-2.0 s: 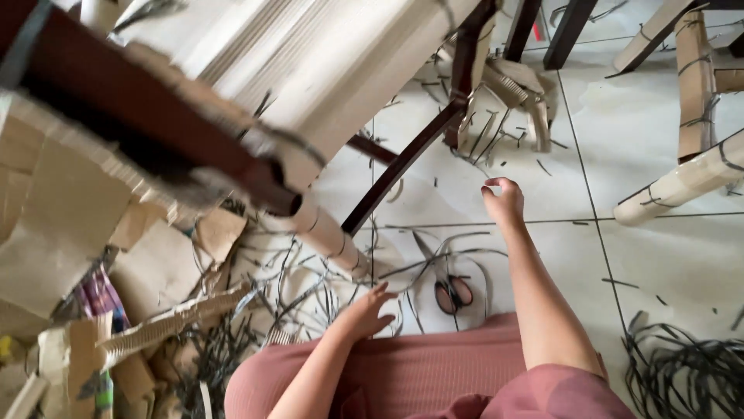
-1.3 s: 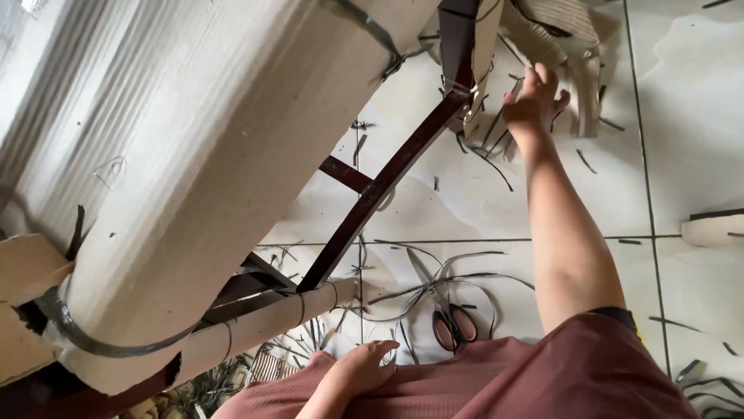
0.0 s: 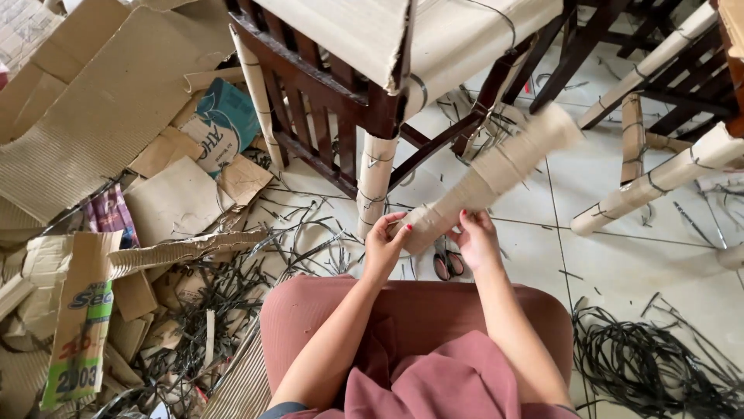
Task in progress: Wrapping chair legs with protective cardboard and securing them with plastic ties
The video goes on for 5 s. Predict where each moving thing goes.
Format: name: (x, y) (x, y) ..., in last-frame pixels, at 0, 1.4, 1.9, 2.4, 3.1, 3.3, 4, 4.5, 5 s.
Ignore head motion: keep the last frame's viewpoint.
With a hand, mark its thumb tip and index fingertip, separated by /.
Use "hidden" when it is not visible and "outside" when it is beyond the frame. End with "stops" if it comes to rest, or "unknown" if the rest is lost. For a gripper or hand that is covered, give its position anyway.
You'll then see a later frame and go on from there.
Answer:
dark wooden chair wrapped in cardboard: (401, 70) (404, 87) (435, 85) (461, 123) (438, 145) stops
corrugated cardboard sleeve: (482, 184) (446, 158) (442, 188) (448, 228) (439, 225) (439, 232) (436, 223) stops
black plastic tie: hidden hidden hidden hidden hidden hidden (427, 249) (425, 272) (431, 221)
left hand: (410, 227)/(404, 212) (390, 224)/(364, 198) (373, 233)/(344, 211) (353, 240)/(343, 211) (362, 211)/(324, 197) (409, 247)/(418, 232) (410, 309)/(411, 312) (422, 298)/(422, 273) (413, 248)/(420, 247)
right hand: (463, 209)/(467, 210) (454, 159)/(447, 145) (447, 186)/(448, 183) (460, 232)/(462, 223) (432, 232)/(442, 201) (444, 234)/(456, 222) (422, 275)/(418, 263) (420, 272)/(419, 271) (438, 191)/(438, 190)

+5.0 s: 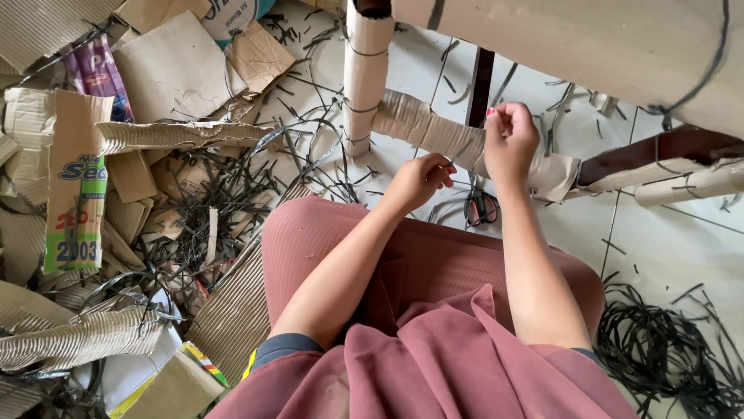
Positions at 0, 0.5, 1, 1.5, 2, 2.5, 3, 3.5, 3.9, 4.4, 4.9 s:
corrugated cardboard sleeve: (471, 148) (466, 143) (469, 150) (470, 147) (478, 147) (466, 147) (460, 148) (463, 151) (459, 148) (459, 144) (450, 147)
black plastic tie: (467, 145) (454, 125) (448, 140) (450, 153) (450, 159) (452, 141) (446, 140) (446, 139) (446, 138) (440, 149) (437, 159)
left hand: (443, 173)/(450, 172) (439, 158)/(443, 156) (442, 157)/(445, 155) (446, 173)/(445, 170) (439, 185)/(436, 172) (388, 400)/(451, 383) (405, 364)/(445, 352) (428, 330)/(455, 319) (440, 268)/(456, 257) (423, 187)/(430, 186) (426, 186)/(427, 191)
right hand: (493, 112)/(493, 110) (452, 144)/(459, 112) (449, 139)/(443, 123) (443, 139)/(451, 118) (443, 149)/(453, 119) (438, 152)/(436, 132) (433, 148)/(435, 133) (433, 149)/(429, 122) (432, 151)/(442, 134) (428, 149)/(443, 133) (423, 153)/(431, 136)

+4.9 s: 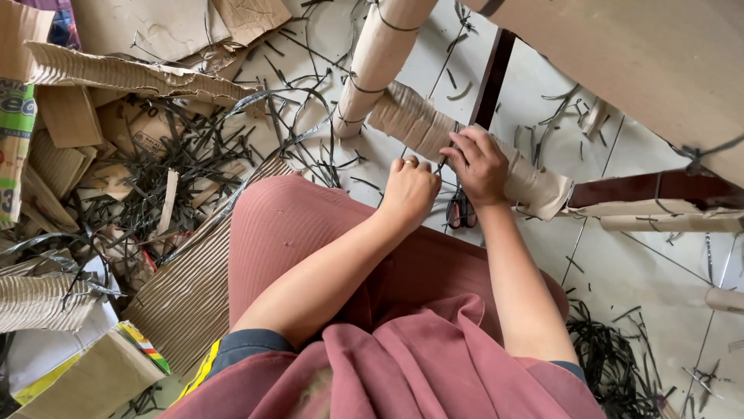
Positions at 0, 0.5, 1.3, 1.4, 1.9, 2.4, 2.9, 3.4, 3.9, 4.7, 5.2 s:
black plastic tie: (446, 157) (453, 136) (447, 136) (449, 136) (452, 140) (455, 140) (449, 146) (456, 149) (458, 144) (468, 146) (467, 128)
left hand: (433, 183)/(432, 188) (443, 147)/(444, 154) (451, 144)/(443, 131) (448, 142)/(442, 128) (450, 150)/(448, 119) (449, 145)/(458, 137) (457, 152)/(454, 147) (443, 177)/(438, 173) (451, 189)/(446, 189) (467, 138)/(459, 128) (464, 138)/(460, 130)
right hand: (438, 149)/(450, 132) (454, 146)/(449, 136) (460, 141)/(458, 150) (461, 140)/(462, 144) (460, 131)/(462, 134) (464, 139)/(463, 150) (458, 137)/(457, 142) (480, 120)/(480, 119) (467, 102)/(468, 105) (458, 155)/(463, 158) (455, 151)/(457, 162)

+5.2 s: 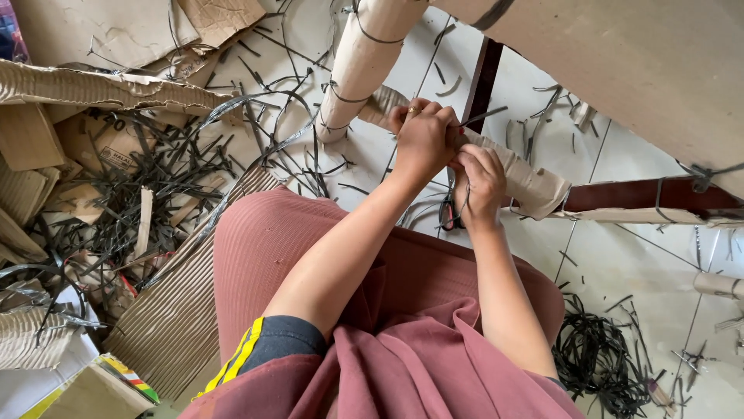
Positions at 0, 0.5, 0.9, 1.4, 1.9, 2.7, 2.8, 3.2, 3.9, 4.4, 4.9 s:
black plastic tie: (460, 130) (460, 137) (455, 140) (455, 139) (454, 139) (469, 140) stops
black plastic tie: hidden hidden hidden hidden hidden hidden hidden (455, 204) (448, 179) (439, 163) (446, 182)
left hand: (457, 137)/(452, 129) (455, 139)/(454, 137) (452, 137)/(450, 134) (449, 134)/(453, 132) (451, 142)/(446, 138) (446, 142)/(444, 133) (444, 148)/(449, 128) (450, 175)/(458, 149) (434, 190)/(436, 175) (418, 190)/(413, 174) (453, 167)/(448, 163)
right hand: (448, 153)/(451, 164) (471, 125)/(476, 132) (460, 136)/(457, 138) (464, 138)/(459, 136) (466, 141)/(463, 139) (492, 190)/(489, 188) (480, 203)/(474, 203) (468, 205)/(460, 209) (461, 189)/(466, 185) (453, 188)/(452, 189) (439, 206)/(442, 200)

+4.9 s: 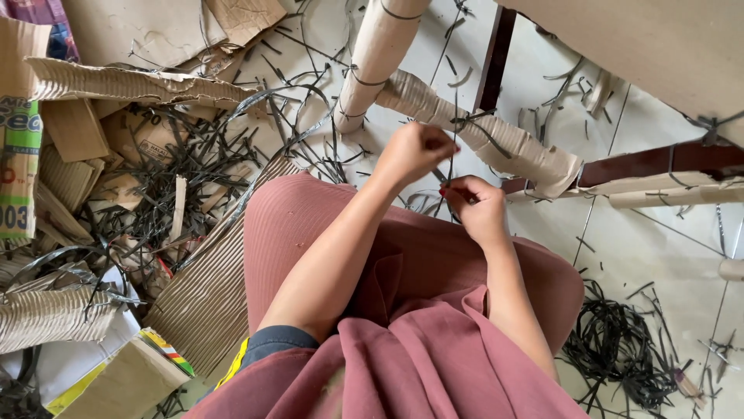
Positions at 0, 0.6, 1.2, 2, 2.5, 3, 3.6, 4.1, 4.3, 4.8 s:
corrugated cardboard sleeve: (479, 132) (479, 132) (465, 129) (471, 129) (461, 125) (454, 126) (460, 128) stops
black plastic tie: (450, 169) (429, 121) (404, 122) (405, 120) (392, 131) (393, 107) (415, 94) (416, 103) (409, 100) (403, 104)
left hand: (456, 153)/(451, 150) (422, 156)/(417, 149) (400, 147)/(398, 146) (394, 138)/(399, 137) (382, 149)/(379, 150) (384, 131)/(379, 134) (399, 99)/(410, 93) (408, 107)/(405, 88) (403, 105)/(402, 91) (401, 112)/(390, 95)
right hand: (444, 194)/(446, 187) (432, 110)/(437, 110) (404, 95)/(407, 88) (401, 115)/(411, 99) (380, 113)/(400, 76) (397, 102)/(391, 95) (431, 85)/(432, 88) (419, 107)/(416, 116) (410, 103)/(405, 105) (408, 99)/(409, 107)

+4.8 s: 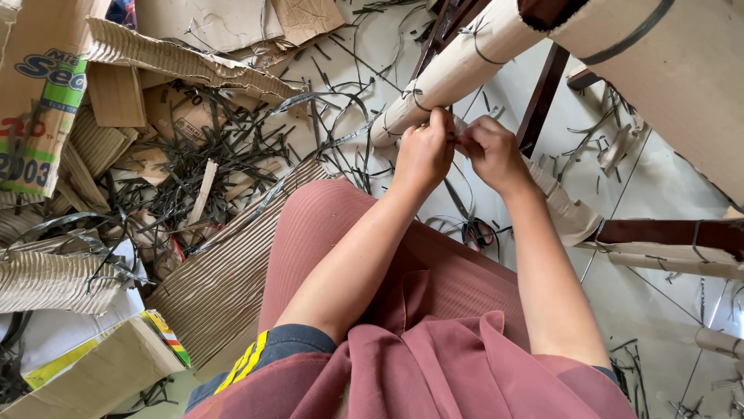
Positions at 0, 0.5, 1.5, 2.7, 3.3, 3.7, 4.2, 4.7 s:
black plastic tie: (456, 137) (457, 139) (455, 138) (464, 142) (472, 131) (470, 126) (469, 126) (469, 132)
left hand: (452, 144)/(447, 127) (458, 160)/(454, 141) (453, 181)/(450, 177) (461, 125)/(454, 129) (462, 126)/(463, 124) (464, 128)/(462, 117) (466, 127)/(465, 113) (460, 135)/(464, 129)
right hand: (462, 134)/(461, 142) (469, 130)/(462, 140) (465, 110)/(469, 112) (462, 146)/(460, 152) (475, 138)/(475, 147) (479, 124)/(480, 126) (474, 136)/(471, 132) (477, 137)/(475, 134)

